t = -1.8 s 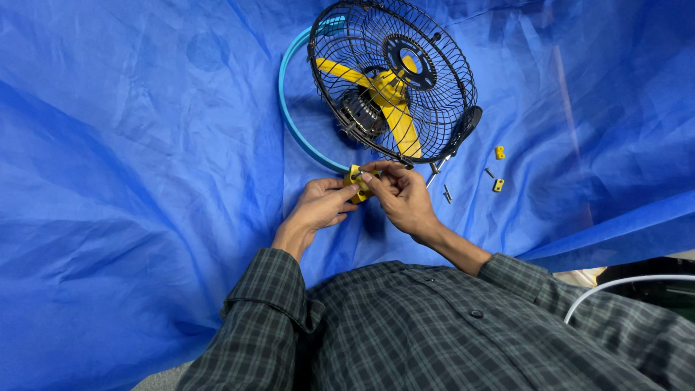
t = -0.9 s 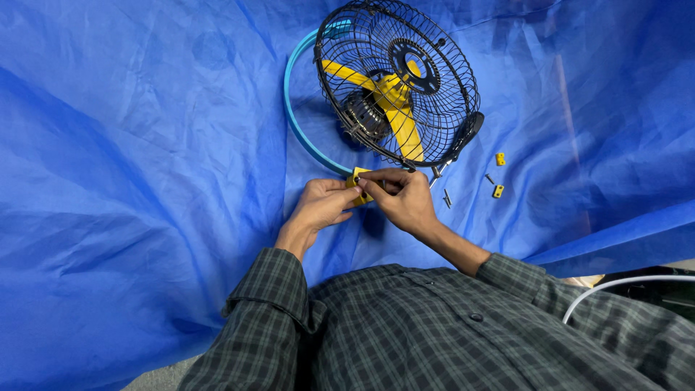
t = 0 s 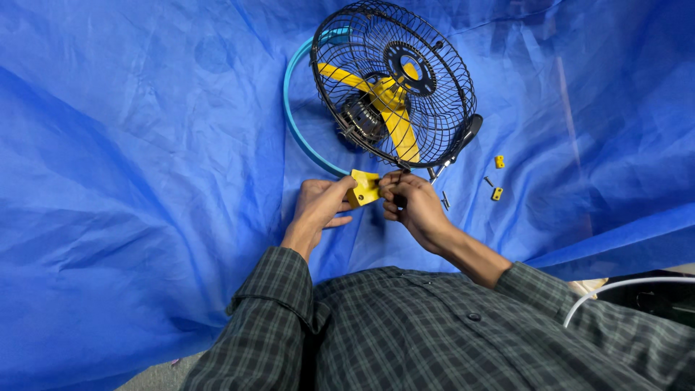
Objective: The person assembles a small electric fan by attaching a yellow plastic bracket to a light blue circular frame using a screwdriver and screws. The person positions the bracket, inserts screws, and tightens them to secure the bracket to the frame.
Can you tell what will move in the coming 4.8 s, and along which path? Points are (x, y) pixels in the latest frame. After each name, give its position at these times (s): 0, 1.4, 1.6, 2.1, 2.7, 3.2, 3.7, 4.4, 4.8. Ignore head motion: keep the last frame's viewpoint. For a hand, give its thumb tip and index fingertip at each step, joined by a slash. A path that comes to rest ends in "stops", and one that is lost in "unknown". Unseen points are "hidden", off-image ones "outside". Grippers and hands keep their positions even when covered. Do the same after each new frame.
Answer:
left hand: (352, 180)/(352, 191) (349, 193)/(354, 185) (354, 197)/(350, 186) (353, 197)/(351, 191) (343, 179)/(342, 182) (342, 185)/(341, 182) (338, 185)/(345, 179) (351, 172)/(351, 176) (357, 180)/(356, 179)
right hand: (393, 190)/(385, 183) (376, 168)/(358, 172) (374, 163)/(357, 173) (374, 158)/(354, 169) (371, 171)/(357, 174) (373, 173)/(358, 177) (375, 171)/(361, 174) (372, 176)/(362, 178) (375, 176)/(370, 179)

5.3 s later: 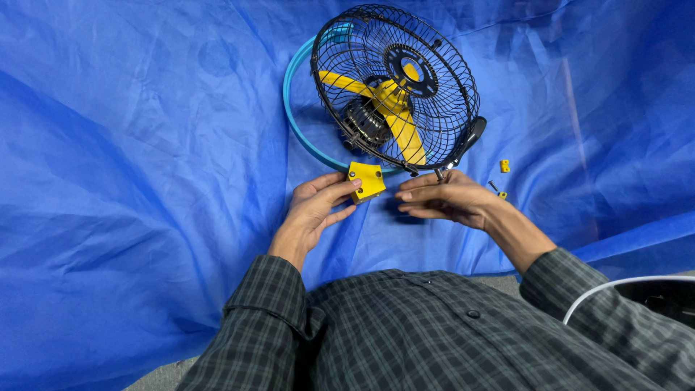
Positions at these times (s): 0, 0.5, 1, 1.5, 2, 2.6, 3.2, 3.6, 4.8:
black-handled screwdriver: (458, 154) (453, 154) (481, 143) (512, 99) (410, 156) (397, 161) (398, 159) (396, 160) (383, 158)
small metal screw: (352, 174) (347, 173) (346, 173) (350, 180) (349, 184) (345, 185) (343, 185) (344, 186) (338, 183)
left hand: (354, 184)/(354, 178) (352, 183)/(352, 177) (353, 187)/(351, 176) (355, 194)/(352, 183) (356, 199)/(350, 186) stops
right hand: (409, 196)/(401, 190) (458, 147)/(472, 148) (479, 131)/(481, 130) (519, 95)/(516, 81) (393, 171)/(409, 140) (385, 177)/(393, 149) (386, 175)/(395, 144) (383, 175)/(392, 144) (385, 166)/(381, 115)

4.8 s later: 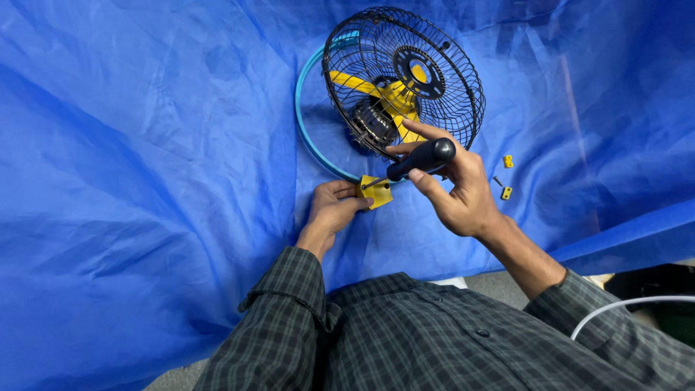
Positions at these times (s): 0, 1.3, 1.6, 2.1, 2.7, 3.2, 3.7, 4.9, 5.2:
black-handled screwdriver: (410, 165) (418, 180) (414, 177) (417, 176) (398, 169) (397, 169) (395, 171) (388, 174) (388, 173)
small metal screw: (364, 188) (365, 196) (361, 193) (363, 195) (360, 201) stops
right hand: (410, 172)/(407, 123) (434, 189)/(418, 164) (427, 187)/(417, 171) (427, 185)/(417, 167) (396, 179)/(412, 111) (400, 169)/(400, 114) (403, 172)/(399, 122) (391, 164)/(388, 127) (411, 166)/(398, 129)

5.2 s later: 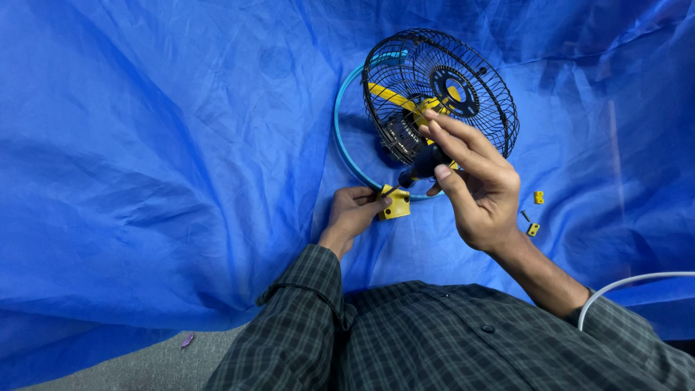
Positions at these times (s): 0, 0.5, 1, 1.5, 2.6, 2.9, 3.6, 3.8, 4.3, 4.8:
right hand: (440, 168)/(433, 130) (437, 169)/(428, 134) (424, 174)/(423, 137) (436, 172)/(426, 138) (434, 162)/(432, 131) (432, 171)/(428, 141) (413, 172)/(413, 144) (426, 169)/(420, 139) (424, 174)/(417, 143) (420, 174)/(413, 143)

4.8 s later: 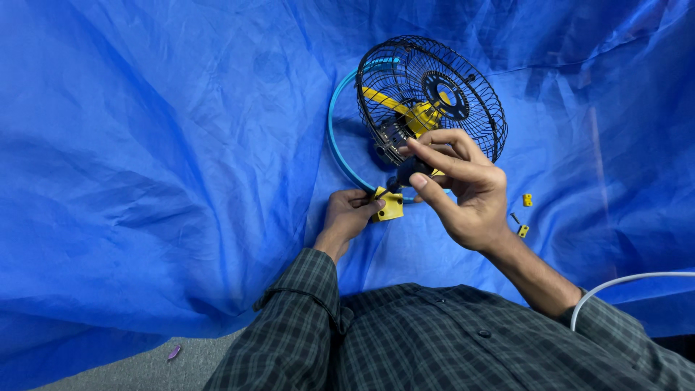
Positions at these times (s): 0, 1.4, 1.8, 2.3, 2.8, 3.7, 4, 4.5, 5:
black-handled screwdriver: (404, 177) (410, 169) (412, 172) (411, 172) (411, 171) (413, 171) (412, 168) (418, 165) (436, 164)
right hand: (415, 177)/(408, 146) (428, 165)/(422, 133) (427, 162)/(426, 132) (425, 160)/(425, 134) (420, 167)/(420, 136) (418, 161)/(420, 131) (426, 162)/(422, 129) (424, 167)/(435, 119) (454, 163)/(472, 120)

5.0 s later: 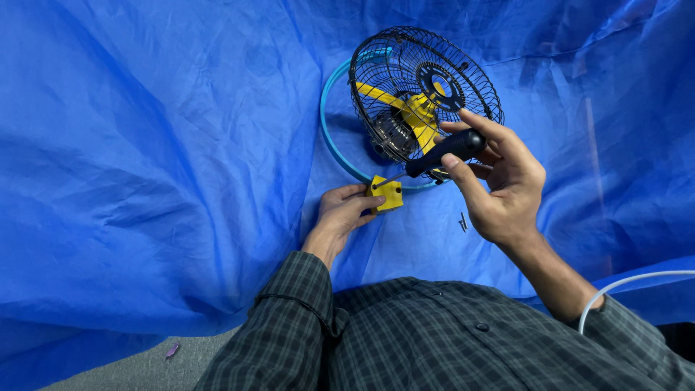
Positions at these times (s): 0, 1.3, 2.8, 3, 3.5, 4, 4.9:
yellow plastic bracket: (386, 193) (375, 191) (374, 182) stops
black-handled screwdriver: (429, 160) (416, 159) (429, 147) (426, 146) (418, 145) (412, 153) (411, 150)
small metal screw: (374, 187) (368, 182) (365, 169) stops
left hand: (382, 200)/(374, 190) (373, 193)/(365, 181) (354, 177)/(364, 175) (369, 181)/(367, 173) (370, 184)/(368, 175) (372, 185)/(369, 177) (373, 182)/(373, 178)
right hand: (448, 158)/(465, 114) (431, 157)/(445, 112) (447, 150)/(475, 95) (446, 149)/(473, 94) (433, 154)/(462, 85) (417, 161)/(434, 105) (417, 155)/(434, 100)

